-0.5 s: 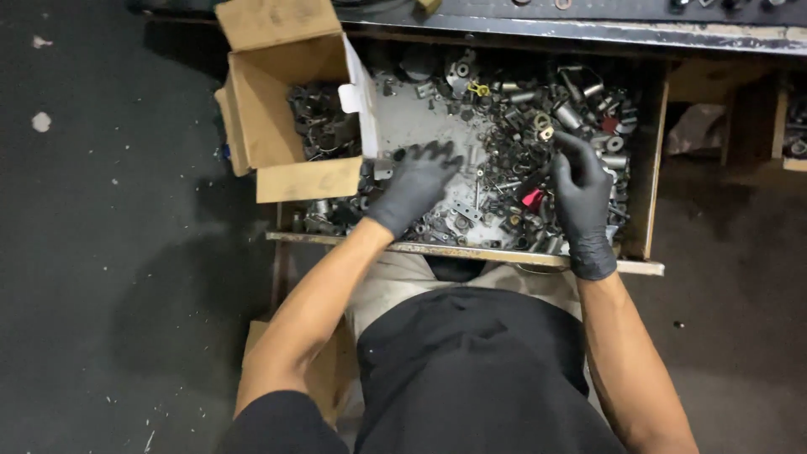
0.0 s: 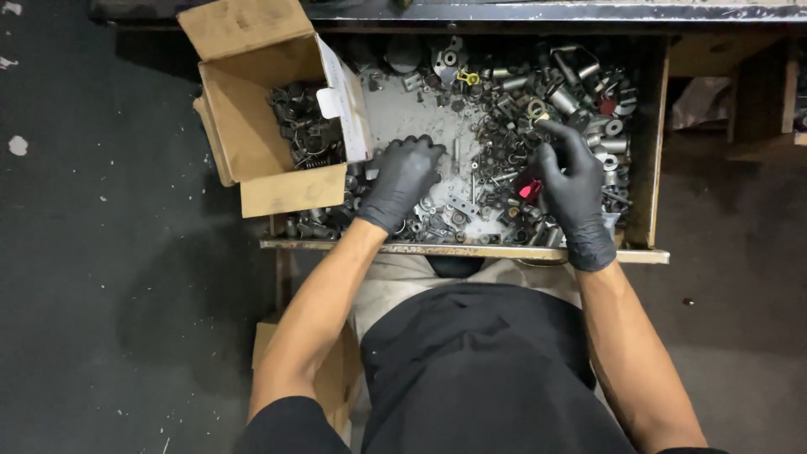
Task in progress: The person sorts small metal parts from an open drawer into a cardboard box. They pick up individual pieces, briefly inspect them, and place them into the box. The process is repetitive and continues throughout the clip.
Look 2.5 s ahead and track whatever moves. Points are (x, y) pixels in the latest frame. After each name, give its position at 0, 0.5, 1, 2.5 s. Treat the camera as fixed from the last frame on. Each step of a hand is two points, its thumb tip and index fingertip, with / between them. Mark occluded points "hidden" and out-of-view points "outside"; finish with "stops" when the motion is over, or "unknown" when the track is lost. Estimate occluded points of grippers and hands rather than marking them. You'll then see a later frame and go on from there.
small round metal part: hidden (439, 174) (298, 127) hidden
left hand: (434, 183)/(439, 162) (443, 176)/(438, 175) (308, 129)/(282, 113) (467, 193)/(473, 192)

